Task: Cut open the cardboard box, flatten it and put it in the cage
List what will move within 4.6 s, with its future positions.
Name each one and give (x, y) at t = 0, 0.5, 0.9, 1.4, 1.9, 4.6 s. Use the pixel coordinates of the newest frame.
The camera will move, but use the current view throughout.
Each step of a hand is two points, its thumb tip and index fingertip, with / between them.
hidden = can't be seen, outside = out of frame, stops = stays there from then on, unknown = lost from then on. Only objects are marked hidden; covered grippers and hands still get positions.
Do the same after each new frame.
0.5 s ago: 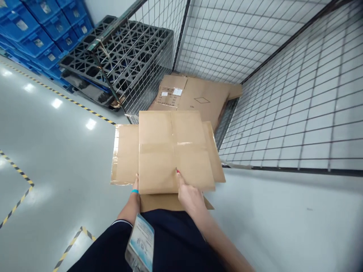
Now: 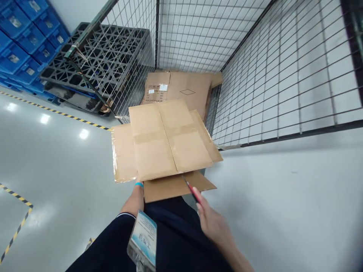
brown cardboard box: hidden (174, 140) (179, 134) (181, 131) (180, 130) (175, 137)
red utility knife: (193, 193) (188, 130) (181, 149) (186, 133) (191, 124) (165, 95)
right hand: (199, 202)/(192, 187) (175, 144)/(185, 131) (176, 160)/(179, 148) (180, 146)/(184, 133) (183, 137)/(187, 123) (164, 92)/(168, 94)

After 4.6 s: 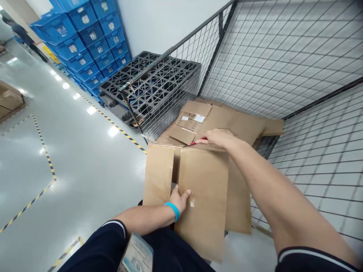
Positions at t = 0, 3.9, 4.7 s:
brown cardboard box: (193, 195) (199, 197) (202, 198)
left hand: (191, 189)/(186, 185) (180, 180)/(175, 179) (170, 150)/(176, 131)
right hand: (197, 141)/(200, 141) (195, 221)/(192, 212) (244, 253)/(236, 253)

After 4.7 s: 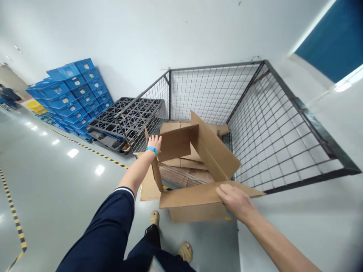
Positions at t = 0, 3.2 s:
brown cardboard box: (190, 170) (207, 140)
left hand: (160, 149)/(161, 135) (188, 162)/(184, 159)
right hand: (223, 190)/(220, 194) (212, 150)/(217, 154)

